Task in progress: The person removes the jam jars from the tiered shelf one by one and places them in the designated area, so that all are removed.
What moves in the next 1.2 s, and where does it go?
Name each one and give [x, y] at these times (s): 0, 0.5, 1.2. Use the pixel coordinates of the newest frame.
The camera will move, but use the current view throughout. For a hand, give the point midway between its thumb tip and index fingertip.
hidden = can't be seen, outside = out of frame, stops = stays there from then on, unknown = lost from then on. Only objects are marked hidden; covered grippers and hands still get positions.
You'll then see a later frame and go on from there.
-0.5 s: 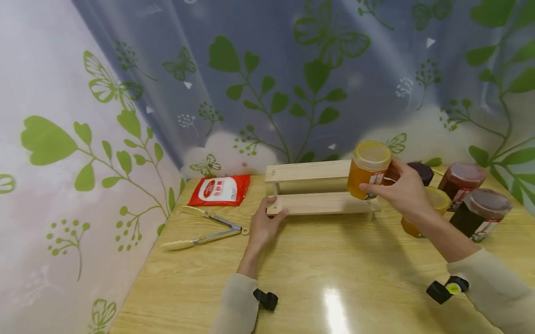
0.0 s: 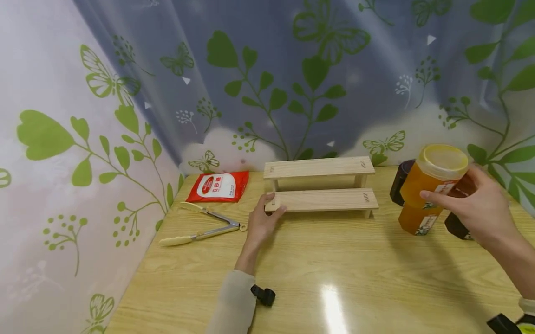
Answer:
orange jam jar with yellow lid: [433, 179] [488, 201] [469, 236]
right hand: [422, 176] [474, 195] [455, 228]

